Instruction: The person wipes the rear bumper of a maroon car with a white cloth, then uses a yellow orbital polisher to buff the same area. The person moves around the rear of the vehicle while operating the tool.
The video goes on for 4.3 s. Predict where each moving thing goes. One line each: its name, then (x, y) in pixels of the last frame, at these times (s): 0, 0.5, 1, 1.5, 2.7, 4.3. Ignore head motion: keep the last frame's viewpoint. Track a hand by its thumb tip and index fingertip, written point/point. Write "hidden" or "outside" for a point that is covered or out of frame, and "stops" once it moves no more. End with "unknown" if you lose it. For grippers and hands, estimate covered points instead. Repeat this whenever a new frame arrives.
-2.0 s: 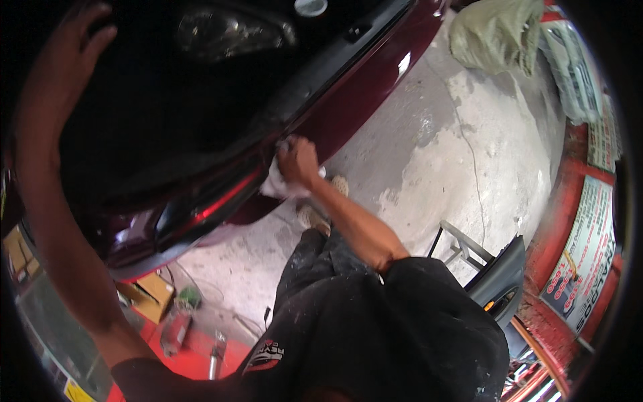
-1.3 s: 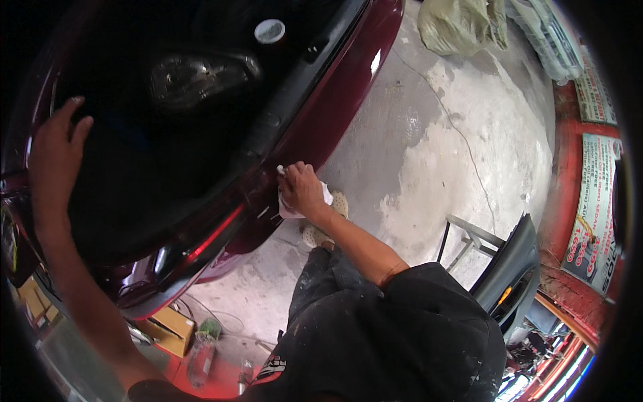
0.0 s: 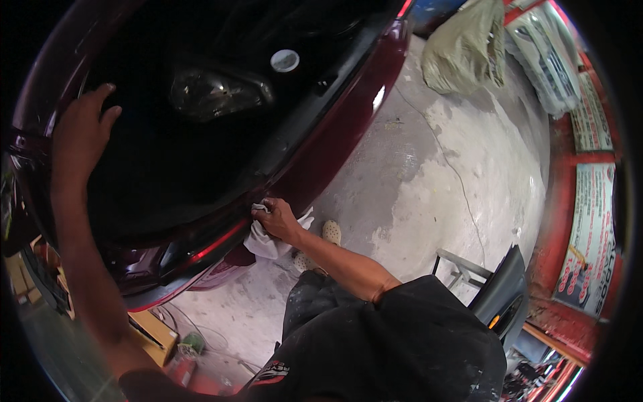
white cloth: (265, 237) (350, 248) (391, 219) (427, 170) (350, 10) hidden
left hand: (110, 110)/(106, 91) (196, 169)/(193, 144) (386, 213)/(377, 200) (427, 162)/(411, 155) outside unknown
right hand: (257, 210)/(260, 207) (356, 227)/(352, 223) (402, 196)/(393, 197) (440, 159)/(426, 151) (449, 179)/(451, 180) (466, 190)/(464, 194)

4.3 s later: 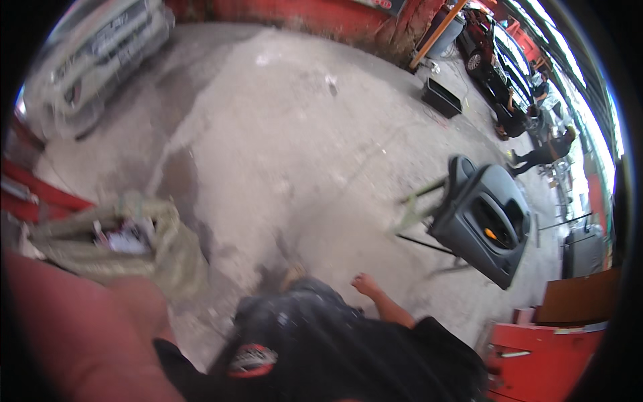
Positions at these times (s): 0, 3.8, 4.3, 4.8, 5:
right hand: (350, 291)/(351, 285) (171, 251)/(170, 252) (128, 335)/(134, 338) (121, 365)/(123, 363) (116, 364)/(118, 362)

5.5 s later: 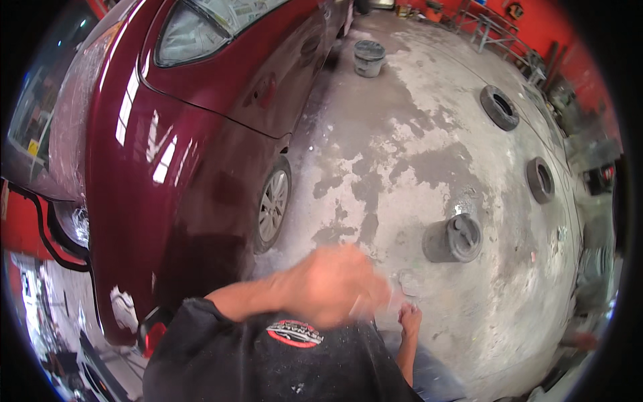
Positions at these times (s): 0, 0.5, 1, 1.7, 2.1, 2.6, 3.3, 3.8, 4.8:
left hand: (360, 309)/(383, 298) (272, 277)/(270, 274) (371, 86)/(369, 85) (375, 154)/(371, 160) (348, 78)/(342, 82) (407, 118)/(407, 123) (405, 79)/(405, 84) (401, 71)/(402, 76) (425, 88)/(425, 95)
right hand: (403, 305)/(402, 304) (435, 206)/(436, 206) (456, 180)/(456, 184) (425, 66)/(427, 67) (402, 63)/(407, 64) (372, 57)/(372, 59) (354, 62)/(354, 61) (348, 60)/(350, 61) (374, 44)/(380, 43)

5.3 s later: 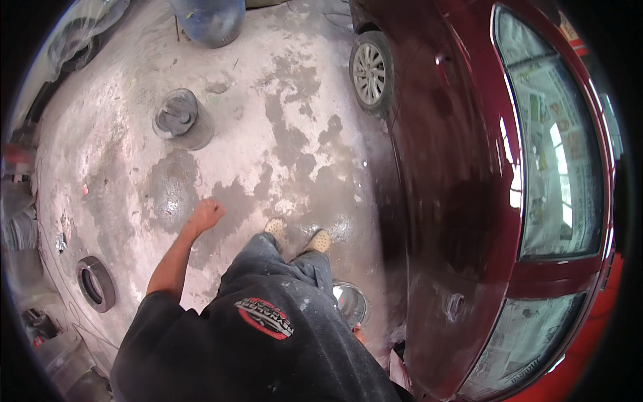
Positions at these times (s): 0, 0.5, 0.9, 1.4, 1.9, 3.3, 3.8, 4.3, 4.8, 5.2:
gray plastic bucket: (349, 305) (343, 221) (350, 168) (332, 106) hidden hidden hidden hidden outside outside
left hand: (224, 211)/(219, 212) (146, 24)/outside outside outside unknown
right hand: (360, 318)/(352, 328) (353, 235)/(347, 246) (352, 189)/(349, 200) (336, 112)/(333, 122) unknown

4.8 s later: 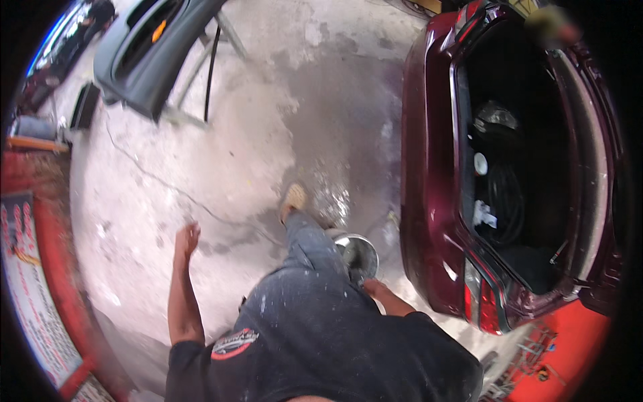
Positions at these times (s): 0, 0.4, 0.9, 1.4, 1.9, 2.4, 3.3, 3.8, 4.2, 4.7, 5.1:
gray plastic bucket: (354, 258) (340, 206) (342, 180) (335, 197) stops
left hand: (199, 231)/(197, 225) (211, 204)/(210, 206) (239, 153)/(243, 147) (238, 149)/(246, 136) (244, 146)/(252, 134) (249, 141)/(254, 132) (236, 92)/(235, 91) (275, 48)/(273, 50) (288, 40)/(287, 42) (342, 9)/(342, 11) (349, 15)/(348, 17)
right hand: (359, 291)/(360, 287) (330, 241)/(334, 237) (318, 202)/(321, 210) (317, 218)/(320, 222) (301, 217)/(304, 219) (365, 235)/(359, 236) (433, 126)/(439, 128) (414, 47)/(420, 44) (414, 23)/(419, 21) outside/(421, 4) (355, 61)/(359, 67)

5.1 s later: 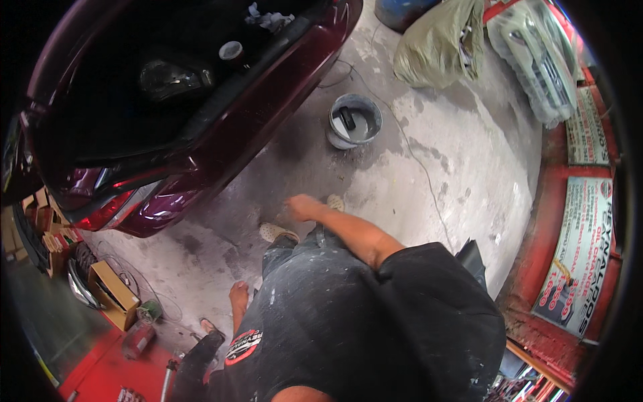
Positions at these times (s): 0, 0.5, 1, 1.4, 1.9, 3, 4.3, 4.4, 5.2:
gray plastic bucket: (354, 121) (354, 121) (354, 121) (354, 121) (339, 128) (402, 153) stops
left hand: (245, 285)/(244, 284) (275, 246)/(269, 244) (308, 198)/(300, 197) (343, 189)/(324, 180) (355, 197)/(334, 185) (354, 174)/(335, 159) (312, 169)/(302, 171) (304, 172)/(295, 173) (379, 59)/(371, 59)
right hand: (295, 214)/(290, 207) (419, 133)/(422, 142) (362, 123)/(362, 107) (375, 148)/(381, 157) (360, 146)/(363, 147) (391, 171)/(393, 172) (454, 106)/(455, 108) (491, 97)/(492, 100) (486, 89)/(485, 88)

